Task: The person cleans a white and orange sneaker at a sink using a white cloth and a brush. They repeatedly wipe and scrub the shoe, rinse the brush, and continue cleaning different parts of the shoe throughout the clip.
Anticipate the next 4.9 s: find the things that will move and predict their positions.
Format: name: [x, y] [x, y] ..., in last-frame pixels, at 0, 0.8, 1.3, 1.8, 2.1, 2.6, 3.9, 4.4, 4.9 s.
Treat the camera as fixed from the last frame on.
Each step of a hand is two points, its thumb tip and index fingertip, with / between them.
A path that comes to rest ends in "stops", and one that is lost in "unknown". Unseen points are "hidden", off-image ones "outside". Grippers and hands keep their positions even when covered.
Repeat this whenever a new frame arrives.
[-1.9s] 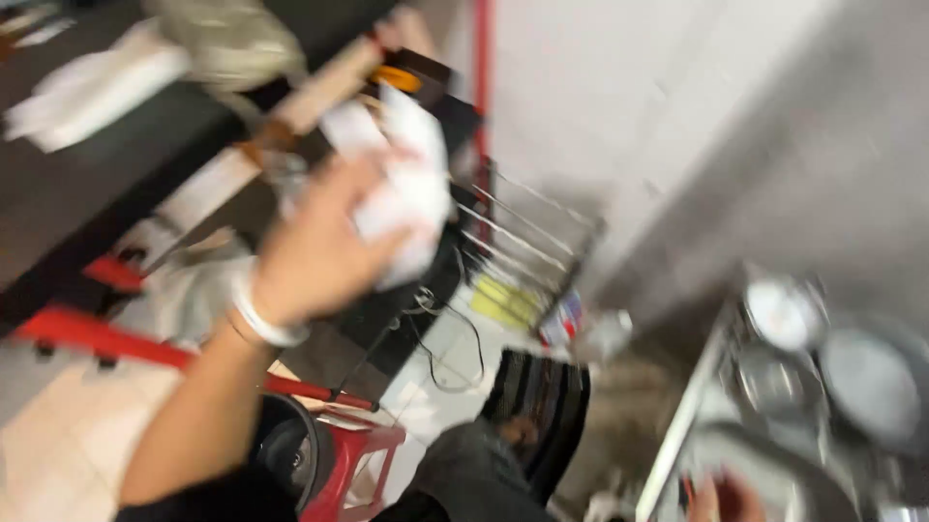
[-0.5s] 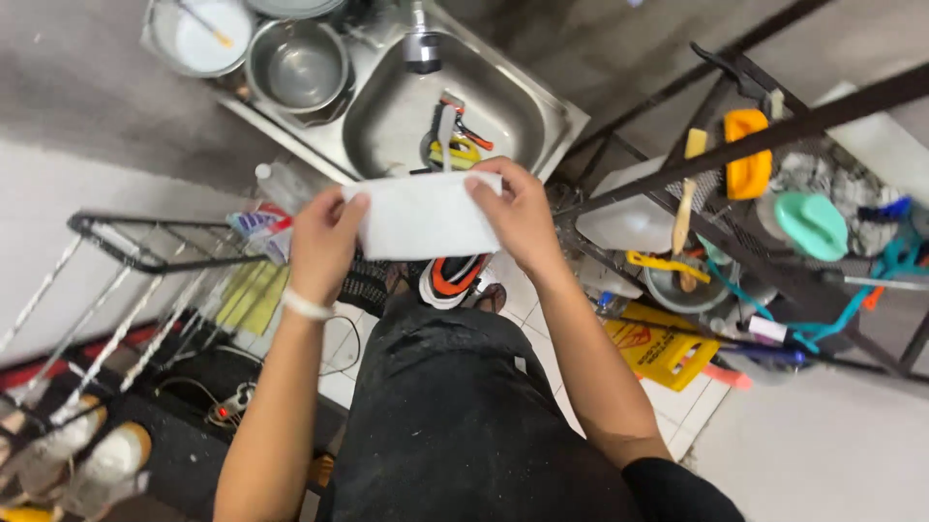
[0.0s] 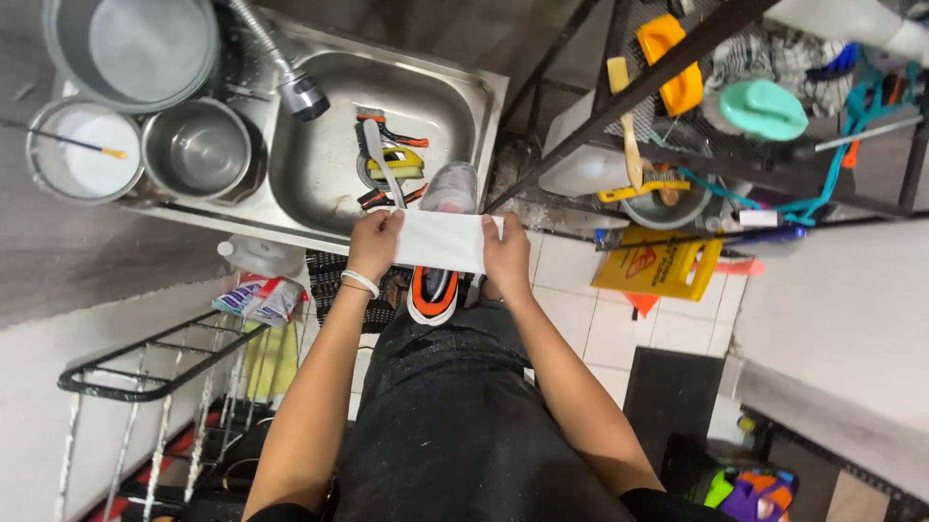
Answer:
white and orange sneaker: [437, 283] [437, 283] [437, 283] [437, 283] [437, 283] [437, 283] [452, 237] [463, 235] [450, 233]
white paper tissue: [441, 241] [437, 223] [445, 227] [447, 236] [450, 247] [435, 223] [445, 250] [456, 250] [443, 253]
wooden-handled paintbrush: [626, 122] [626, 122] [626, 122] [626, 122] [626, 122] [626, 122] [626, 122] [626, 122] [639, 150]
left hand: [400, 216]/[399, 225] [394, 211]/[399, 214] [440, 265]/[439, 253] [440, 269]/[442, 265] [400, 242]/[399, 231] [390, 201]/[394, 217] [429, 271]/[419, 256] [452, 312]/[441, 288] [445, 294]/[444, 292]
right hand: [492, 217]/[491, 220] [487, 202]/[476, 207] [474, 198]/[464, 208] [486, 207]/[477, 213] [496, 224]/[488, 231] [486, 203]/[478, 210] [452, 280]/[466, 268] [605, 219]/[603, 216] [674, 176]/[666, 179]

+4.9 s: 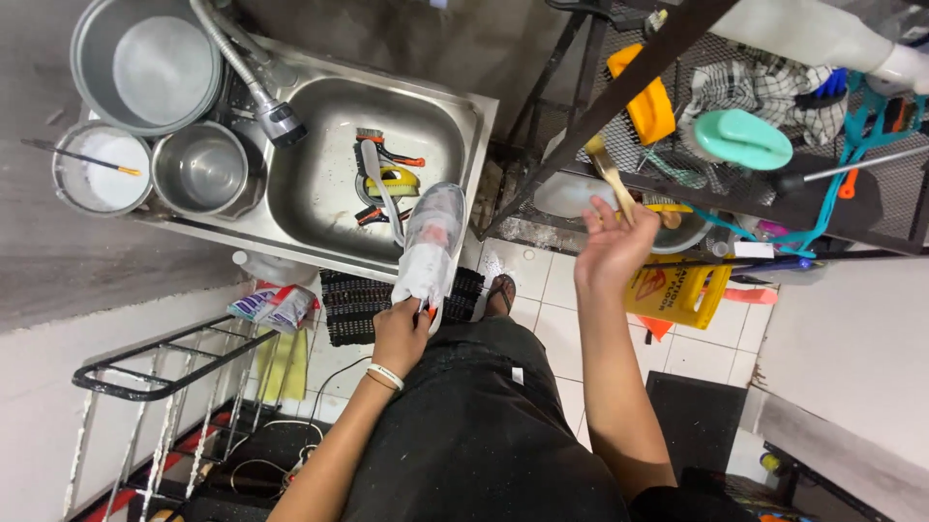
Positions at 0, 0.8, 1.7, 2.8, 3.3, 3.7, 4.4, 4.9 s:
white and orange sneaker: [430, 254] [295, 286] [293, 273] [323, 268] [291, 313] [296, 311] [309, 292] [300, 300]
white paper tissue: [422, 273] [310, 269] [311, 266] [345, 271] [339, 300] stops
wooden-handled paintbrush: [611, 177] [305, 196] [358, 308] [403, 275] [210, 174] [300, 200] [392, 229] [397, 216]
left hand: [423, 313]/[423, 311] [306, 308]/[314, 291] [309, 306]/[318, 293] [351, 315]/[348, 305] [350, 334]/[348, 317] stops
right hand: [641, 205]/[636, 208] [271, 207]/[269, 195] [325, 313]/[322, 307] [389, 279]/[391, 275] [171, 185]/[176, 185] [258, 205]/[269, 220] [358, 227]/[363, 236] [359, 214]/[363, 218]

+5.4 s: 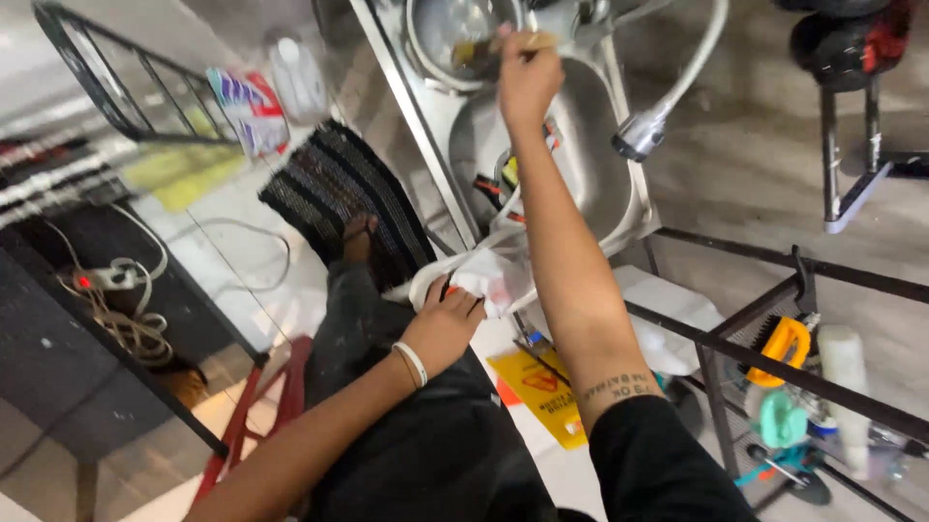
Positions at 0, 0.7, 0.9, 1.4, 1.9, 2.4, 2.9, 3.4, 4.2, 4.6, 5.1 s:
white and orange sneaker: [480, 280] [488, 280] [487, 280] [490, 283] [502, 280] [516, 281] [551, 302] [542, 308] [613, 330] [587, 315] [563, 266]
white paper tissue: [486, 278] [496, 284] [499, 287] [501, 288] [508, 290] [508, 293] [533, 307] [524, 312] [598, 334] [591, 306] [586, 275]
wooden-handled paintbrush: [504, 48] [542, 238] [521, 242] [530, 224] [563, 240] [576, 266] [703, 451] [710, 382] [725, 364] stops
left hand: [467, 320]/[480, 308] [482, 313]/[480, 311] [482, 314]/[481, 312] [478, 316]/[479, 318] [487, 323]/[483, 321] [480, 330]/[482, 321] [488, 359]/[506, 338] [490, 346]/[498, 339] [560, 357]/[569, 346] [534, 360]/[534, 346] [512, 269]/[495, 241]
right hand: [507, 36]/[509, 50] [553, 233]/[544, 240] [523, 238]/[523, 244] [532, 223]/[536, 227] [572, 242]/[572, 249] [613, 272]/[604, 276] [761, 477]/[759, 474] [751, 402]/[774, 401] [685, 464]/[684, 458] [638, 413]/[638, 409] [585, 301]/[589, 293]

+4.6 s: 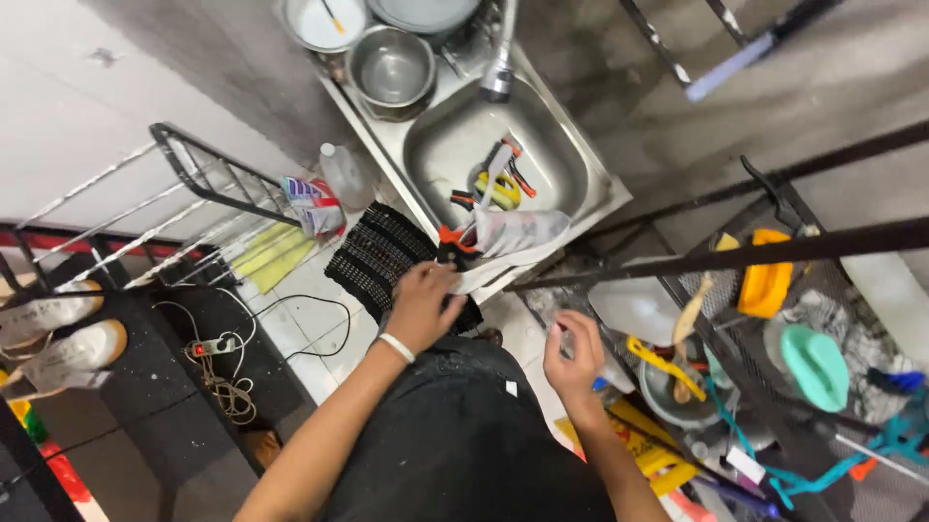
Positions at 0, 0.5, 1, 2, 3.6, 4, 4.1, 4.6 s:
white and orange sneaker: [502, 242] [487, 213] [504, 209] [501, 243] hidden hidden hidden hidden
white paper tissue: [501, 231] [502, 216] [502, 203] [503, 256] hidden hidden hidden hidden
left hand: [457, 290]/[454, 276] [446, 226]/[429, 206] [477, 237]/[486, 221] [439, 282]/[455, 268] outside outside outside outside
right hand: [555, 318]/[555, 316] [514, 240]/[525, 238] [487, 239]/[483, 238] [493, 340]/[497, 339] unknown

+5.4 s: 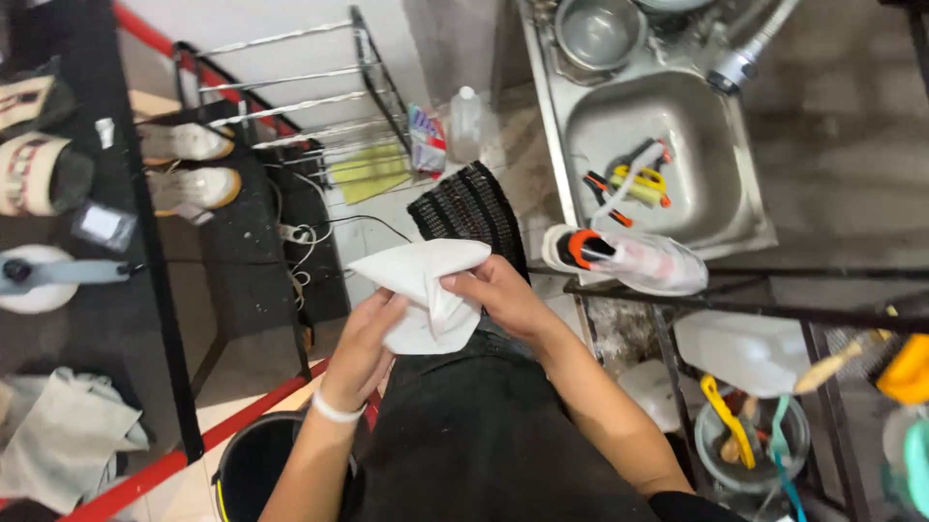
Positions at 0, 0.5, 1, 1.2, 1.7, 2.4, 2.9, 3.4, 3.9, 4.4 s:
white and orange sneaker: [627, 260] [627, 260] [627, 260] [627, 260] [627, 260] [631, 259] [624, 258] [611, 238] [606, 226] [552, 141]
white paper tissue: [424, 290] [545, 249] [579, 317] [564, 333] [606, 272] [603, 268] [597, 257] [598, 227] [595, 209] [538, 104]
wooden-handled paintbrush: [839, 360] [839, 360] [839, 360] [839, 360] [839, 360] [839, 360] [839, 360] [858, 365] [786, 386] [641, 38]
left hand: [405, 291]/[411, 274] [493, 273]/[478, 252] [533, 313]/[534, 308] [543, 303]/[549, 302] [575, 252]/[584, 252] [586, 275]/[577, 216] [594, 274]/[587, 233] [615, 254]/[575, 228] [590, 235]/[574, 209] [531, 115]/[526, 113]
right hand: [444, 276]/[436, 258] [584, 284]/[634, 250] [612, 345]/[608, 340] [616, 336]/[613, 332] [647, 291]/[649, 285] [649, 281]/[665, 281] [767, 356]/[764, 360] [861, 364]/[869, 383] [812, 395]/[809, 392] [634, 19]/[634, 27]

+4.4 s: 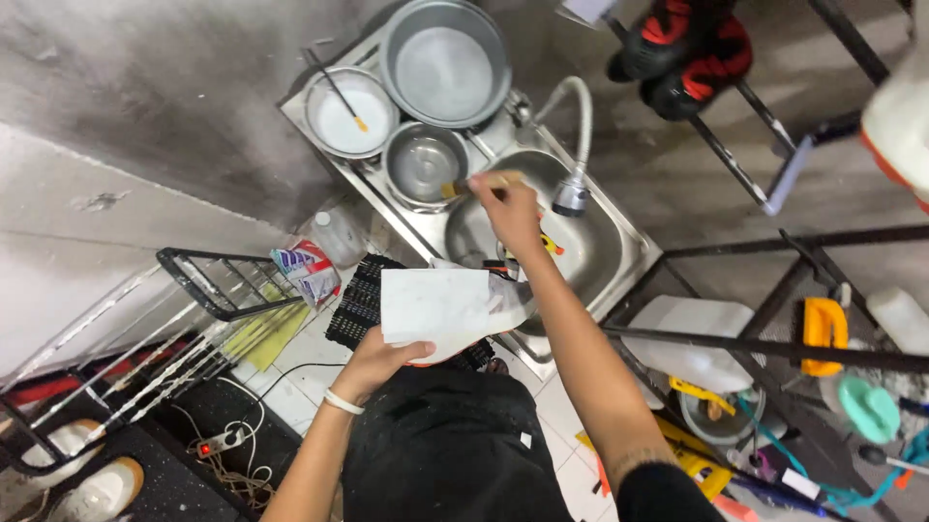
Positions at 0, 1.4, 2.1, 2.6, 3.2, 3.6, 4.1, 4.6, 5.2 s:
white and orange sneaker: [460, 315] [415, 271] [400, 256] [341, 267] [338, 263] [352, 262] [341, 271] [338, 271] [352, 284]
white paper tissue: [434, 307] [405, 267] [383, 236] [316, 255] [314, 250] [329, 249] [312, 261] [313, 255] [321, 267]
wooden-handled paintbrush: [482, 184] [428, 224] [462, 260] [463, 169] [408, 231] [470, 240] [450, 165] [418, 215] [400, 216]
left hand: [442, 346]/[428, 322] [417, 299]/[401, 291] [391, 280]/[386, 281] [337, 301]/[332, 297] [338, 294]/[334, 293] [347, 300]/[343, 294] [325, 321]/[322, 302] [318, 314]/[322, 291] [323, 330]/[327, 304]
right hand: [471, 184]/[473, 186] [413, 213]/[414, 217] [469, 249]/[463, 256] [457, 164]/[456, 165] [404, 222]/[402, 219] [449, 237]/[447, 237] [444, 156]/[453, 162] [416, 206]/[408, 211] [401, 201]/[396, 205]

